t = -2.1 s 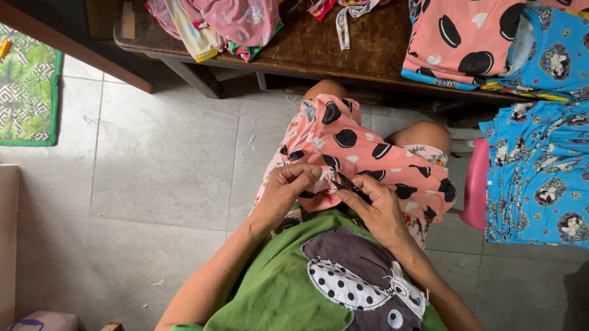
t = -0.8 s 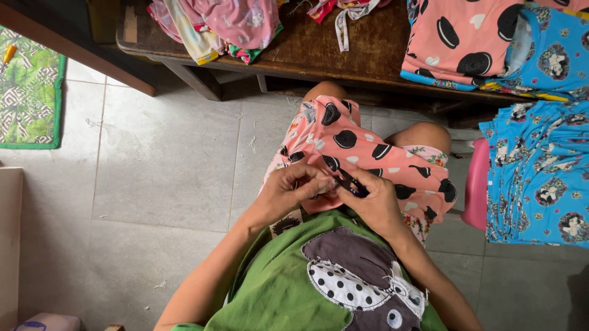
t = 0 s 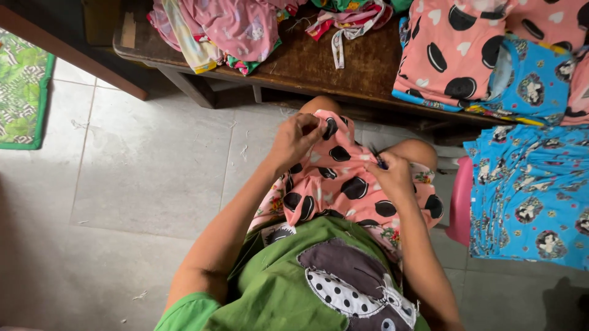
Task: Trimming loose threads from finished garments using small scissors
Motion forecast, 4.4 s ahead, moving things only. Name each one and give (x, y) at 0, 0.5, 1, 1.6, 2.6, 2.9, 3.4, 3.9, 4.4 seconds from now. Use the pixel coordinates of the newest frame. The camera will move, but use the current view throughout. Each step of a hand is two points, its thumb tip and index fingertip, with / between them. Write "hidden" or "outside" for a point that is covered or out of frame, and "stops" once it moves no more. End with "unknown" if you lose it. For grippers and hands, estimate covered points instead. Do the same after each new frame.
pink cookie-print garment: (342, 175) (340, 182) (334, 184) (331, 189) (329, 186) (329, 186) (327, 186) (328, 183) (332, 181)
small black thread snips: (378, 159) (382, 220) (348, 147) (353, 182) (363, 182) (351, 186) (361, 171) (353, 188) (355, 191)
left hand: (327, 130)/(324, 124) (283, 183)/(286, 181) (297, 204)/(287, 204) (322, 179)/(319, 185) (323, 184)/(320, 178) (328, 192)/(325, 185) (321, 191)/(317, 187) (334, 192)/(334, 187) (335, 181)/(333, 174)
right hand: (367, 164)/(374, 163) (360, 220)/(361, 219) (326, 141)/(334, 151) (332, 190)/(339, 189) (331, 182)/(340, 172) (322, 187)/(325, 181) (343, 171)/(340, 178) (334, 181)/(333, 181) (349, 194)/(340, 186)

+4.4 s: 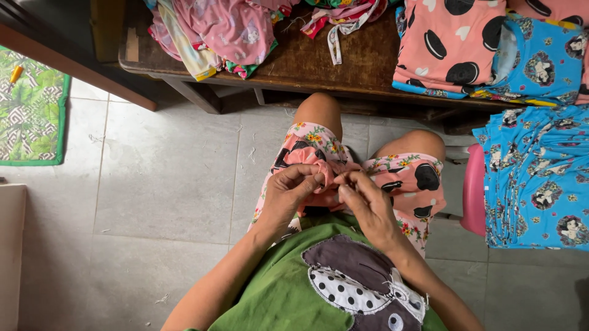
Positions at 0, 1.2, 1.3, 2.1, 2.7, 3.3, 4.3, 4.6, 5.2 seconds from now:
pink cookie-print garment: (327, 177) (336, 173) (336, 173) (333, 171) (346, 185) (342, 183) (346, 181) (343, 185) (345, 187)
small black thread snips: (351, 185) (352, 178) (353, 179) (351, 184) (374, 173) (359, 189) (369, 194) (384, 179) (382, 194)
left hand: (329, 176)/(328, 169) (333, 179)/(332, 171) (334, 180)/(332, 172) (334, 177)/(334, 174) (341, 182)/(349, 174) (332, 170)/(337, 179) (337, 168)/(340, 176) (331, 165)/(333, 179) (340, 166)/(342, 178)
right hand: (344, 188)/(335, 180) (344, 184)/(350, 176) (339, 183)/(347, 174) (338, 183)/(349, 178) (359, 187)/(356, 181) (346, 196)/(347, 187) (339, 201)/(355, 191) (363, 185)/(366, 185) (353, 192)/(354, 187)

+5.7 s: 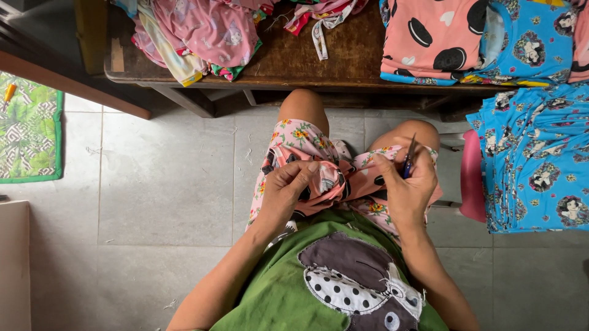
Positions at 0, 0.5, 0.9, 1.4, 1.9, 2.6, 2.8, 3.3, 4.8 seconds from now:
pink cookie-print garment: (331, 184) (334, 178) (335, 178) (333, 180) (327, 183) (325, 179) (325, 173) (340, 172) (341, 174)
small black thread snips: (408, 160) (377, 162) (373, 168) (382, 165) (356, 185) (408, 161) (420, 149) (300, 175) (309, 173)
left hand: (314, 166)/(320, 177) (316, 155)/(317, 148) (326, 172)/(326, 157) (303, 156)/(303, 161) (309, 168)/(328, 175) (264, 171)/(263, 159) (258, 166)/(254, 170) (281, 176)/(284, 179) (278, 174)/(280, 173)
right hand: (375, 149)/(396, 155) (357, 162)/(358, 165) (353, 166)/(353, 169) (360, 166)/(360, 171) (324, 183)/(334, 173) (386, 158)/(394, 158) (394, 146)/(404, 146) (285, 185)/(284, 167) (290, 177)/(290, 171)

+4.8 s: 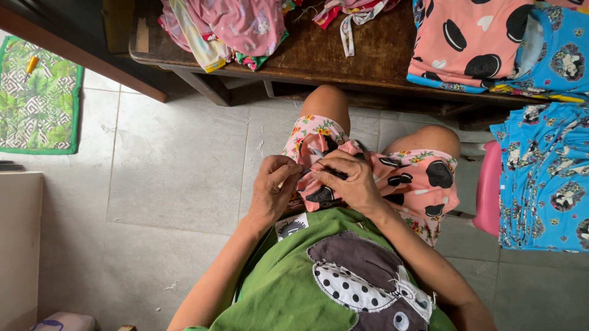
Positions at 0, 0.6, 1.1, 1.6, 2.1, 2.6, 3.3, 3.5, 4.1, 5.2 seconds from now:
pink cookie-print garment: (364, 175) (347, 178) (342, 181) (360, 173) (355, 170) (356, 170) (345, 177) (350, 178) (356, 160) (341, 156)
small black thread snips: (331, 171) (365, 150) (355, 156) (329, 163) (339, 180) (344, 180) (392, 166) (444, 133) (355, 188) (358, 163)
left hand: (299, 170)/(302, 168) (299, 171)/(303, 165) (325, 169)/(324, 158) (306, 156)/(309, 153) (315, 167)/(331, 164) (312, 166)/(333, 165) (294, 176)/(310, 173) (303, 169)/(311, 171) (295, 143)/(309, 134) (302, 176)/(303, 175)
right hand: (312, 174)/(312, 167) (342, 147)/(344, 156) (331, 156)/(330, 163) (324, 169)/(321, 172) (331, 182)/(336, 190) (336, 180)/(337, 190) (369, 173)/(373, 170) (407, 138)/(408, 138) (326, 195)/(333, 179) (332, 171)/(341, 170)

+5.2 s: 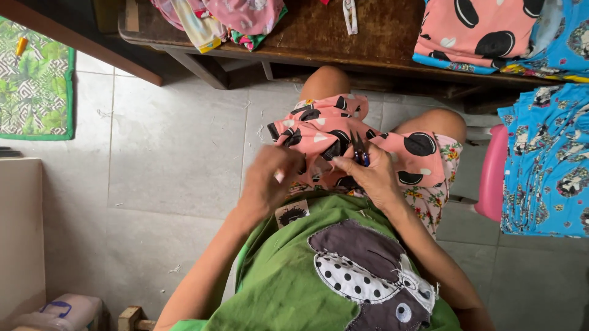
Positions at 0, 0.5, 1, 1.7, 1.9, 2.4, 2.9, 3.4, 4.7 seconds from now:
pink cookie-print garment: (342, 143) (344, 145) (340, 146) (341, 147) (342, 147) (348, 144) (352, 143) (353, 144) (358, 146)
small black thread snips: (360, 150) (347, 171) (354, 154) (359, 175) (355, 170) (349, 172) (349, 175) (350, 178) (354, 180)
left hand: (301, 164)/(303, 163) (309, 184)/(308, 174) (314, 172)/(316, 168) (319, 169)/(325, 169) (318, 166)/(323, 166) (324, 171)/(329, 173) (324, 172)/(329, 175) (325, 171)/(330, 178) (329, 175)/(333, 181)
right hand: (333, 158)/(342, 157) (324, 176)/(325, 171) (336, 161)/(338, 151) (337, 168)/(335, 172) (341, 174)/(337, 171) (337, 176)/(344, 161) (336, 182)/(342, 167) (338, 183)/(342, 169) (344, 183)/(347, 188)

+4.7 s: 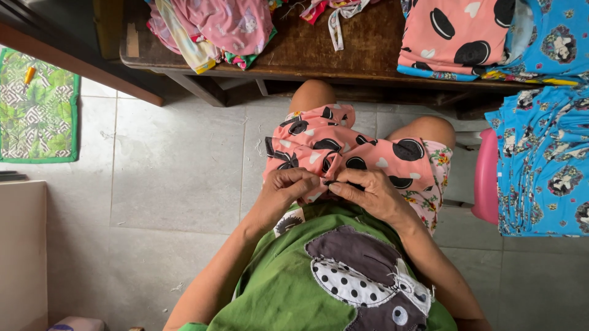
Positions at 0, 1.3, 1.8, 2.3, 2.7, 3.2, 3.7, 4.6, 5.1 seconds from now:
pink cookie-print garment: (342, 152) (359, 149) (353, 147) (336, 145) (331, 148) (332, 145) (323, 144) (318, 155) (316, 167)
small black thread snips: (341, 184) (518, 167) (417, 166) (400, 175) (397, 170) (387, 168) (383, 138) hidden hidden
left hand: (317, 180)/(322, 185) (255, 122)/(251, 120) (379, 186)/(384, 177) (360, 175)/(361, 171) (347, 168)/(354, 163) (338, 167)/(346, 160) (293, 157)/(301, 153) (277, 200)/(276, 180) (251, 196)/(248, 199)
right hand: (331, 187)/(335, 192) (484, 164)/(484, 164) (391, 175)/(386, 175) (356, 195)/(367, 172) (371, 177)/(374, 175) (359, 176)/(365, 152) (362, 143)/(368, 127) (369, 153)/(360, 135) unknown

